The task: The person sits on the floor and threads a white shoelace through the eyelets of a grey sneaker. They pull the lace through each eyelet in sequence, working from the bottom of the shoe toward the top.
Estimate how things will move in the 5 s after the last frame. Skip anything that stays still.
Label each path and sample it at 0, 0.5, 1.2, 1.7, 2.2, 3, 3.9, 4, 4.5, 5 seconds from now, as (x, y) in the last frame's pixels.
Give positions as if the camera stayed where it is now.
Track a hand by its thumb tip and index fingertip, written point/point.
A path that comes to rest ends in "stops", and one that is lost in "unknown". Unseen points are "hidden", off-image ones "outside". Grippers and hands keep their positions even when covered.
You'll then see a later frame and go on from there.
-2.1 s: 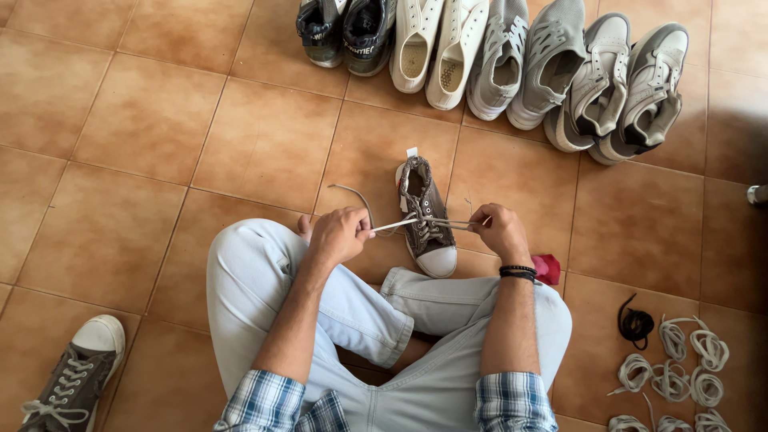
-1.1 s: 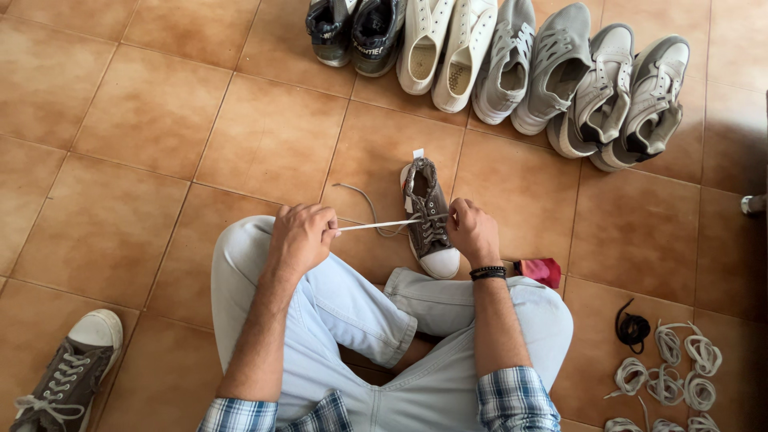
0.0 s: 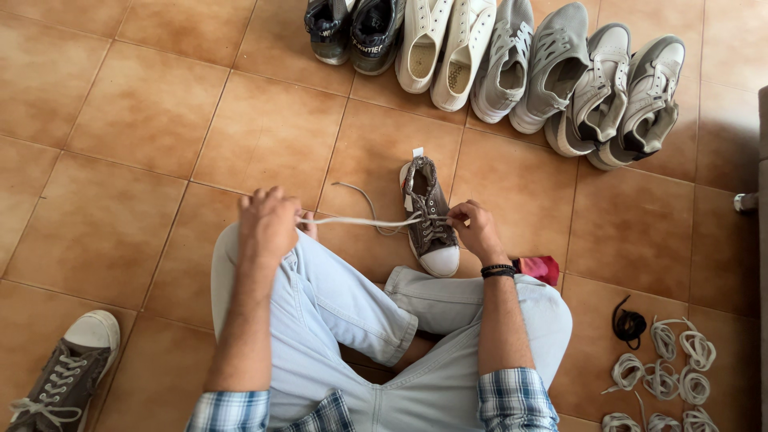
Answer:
white shoelace: (398, 223) (419, 220) stops
left hand: (295, 212)/(296, 214) (418, 227)/(411, 218) (417, 226)/(410, 221) (416, 222)/(414, 220) (416, 222)/(414, 220) (415, 223)/(414, 220) (422, 224)/(413, 221) (421, 222)/(414, 219) stops
right hand: (448, 221)/(451, 215) (451, 224)/(454, 218) (450, 216)/(457, 214) (448, 221)/(450, 212) (449, 224)/(450, 212) (452, 214)/(452, 211) (443, 213)/(448, 211) (438, 224)/(441, 211) (432, 217)/(430, 207) (433, 216)/(431, 212)

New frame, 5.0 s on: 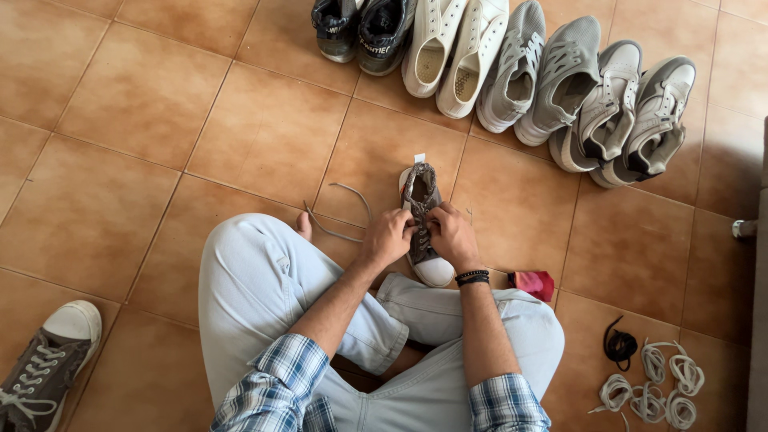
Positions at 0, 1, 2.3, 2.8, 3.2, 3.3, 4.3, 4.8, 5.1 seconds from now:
right hand: (431, 224)/(430, 220) (429, 226)/(425, 220) (431, 224)/(428, 221) (446, 229)/(429, 219) (433, 231)/(430, 222) (432, 232)/(430, 222) (441, 221)/(430, 207) (439, 227)/(435, 213) (445, 220)/(443, 198)

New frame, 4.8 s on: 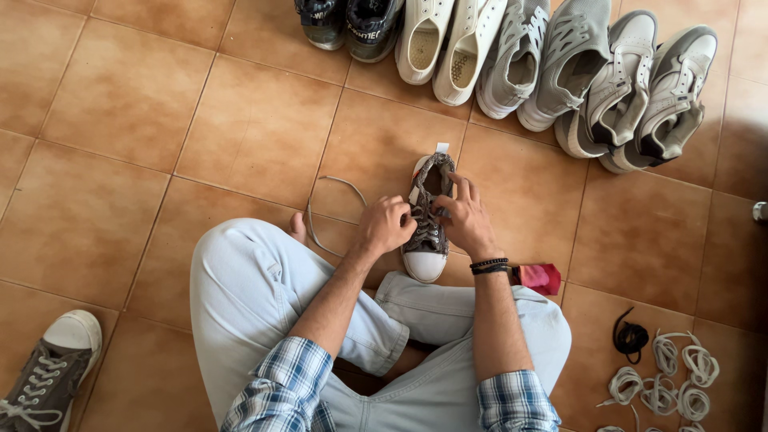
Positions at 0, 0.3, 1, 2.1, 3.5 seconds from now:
left hand: (410, 217)/(403, 219) (411, 210)/(405, 208) (416, 210)/(418, 202) (420, 205)/(410, 205) (424, 209)/(417, 206)
right hand: (440, 223)/(436, 209) (447, 216)/(444, 193) (438, 217)/(443, 217) (435, 212)/(434, 208) (441, 224)/(439, 214)

